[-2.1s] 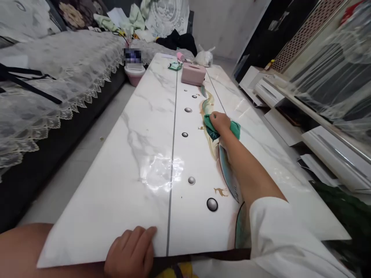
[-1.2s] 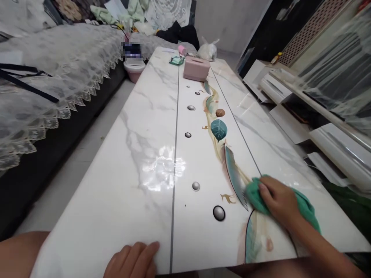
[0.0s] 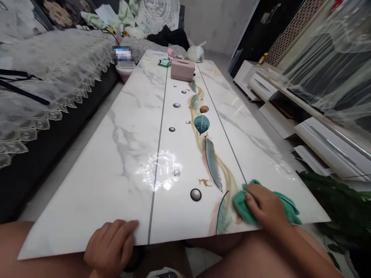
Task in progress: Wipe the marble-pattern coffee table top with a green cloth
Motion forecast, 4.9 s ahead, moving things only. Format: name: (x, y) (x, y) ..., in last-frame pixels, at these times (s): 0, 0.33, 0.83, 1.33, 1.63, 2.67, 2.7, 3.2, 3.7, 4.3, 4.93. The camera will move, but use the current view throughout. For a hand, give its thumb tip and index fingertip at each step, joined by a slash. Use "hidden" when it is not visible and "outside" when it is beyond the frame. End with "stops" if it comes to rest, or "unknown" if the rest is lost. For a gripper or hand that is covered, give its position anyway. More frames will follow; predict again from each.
green cleaning cloth: (264, 206) (262, 198) (232, 129) (257, 162) (295, 216) (302, 209) (303, 209) (266, 144) (274, 150) (300, 180) (114, 127)
left hand: (127, 226)/(136, 223) (126, 227)/(136, 223) (128, 226)/(137, 222) (129, 225)/(137, 220) (129, 228)/(137, 222) (120, 232)/(129, 226) (120, 232)/(129, 226) (119, 231)/(130, 225) (125, 225)/(133, 221) (127, 227)/(136, 222) (130, 224)/(138, 223)
right hand: (247, 193)/(247, 199) (244, 184)/(244, 191) (221, 119)/(221, 124) (249, 163)/(248, 168) (272, 199)/(270, 198) (284, 192)/(280, 194) (284, 193)/(281, 195) (255, 134)/(254, 140) (266, 140)/(263, 145) (287, 159)/(280, 165) (90, 117)/(103, 120)

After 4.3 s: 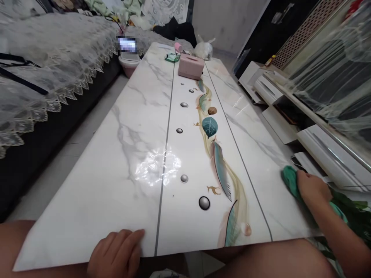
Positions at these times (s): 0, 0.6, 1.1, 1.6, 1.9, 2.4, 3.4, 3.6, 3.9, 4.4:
green cleaning cloth: (307, 192) (118, 124) (293, 164) (179, 134) (96, 173) (297, 180) (123, 176) (125, 180) (131, 176) (287, 169)
right hand: (295, 169)/(287, 174) (93, 113)/(106, 116) (292, 145)/(281, 155) (163, 124)/(169, 129) (56, 175)/(78, 174) (290, 162)/(287, 164) (64, 219)/(91, 204) (82, 225)/(88, 192) (110, 182)/(109, 166) (277, 144)/(278, 150)

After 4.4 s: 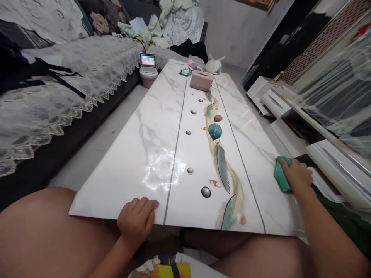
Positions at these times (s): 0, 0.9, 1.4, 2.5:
green cleaning cloth: (285, 174) (154, 159) (286, 191) (269, 195)
left hand: (149, 204)/(155, 205) (150, 205)/(156, 206) (146, 207)/(154, 208) (188, 242)/(196, 247)
right hand: (276, 149)/(278, 156) (143, 154)/(146, 147) (279, 172)/(280, 168) (257, 180)/(260, 182)

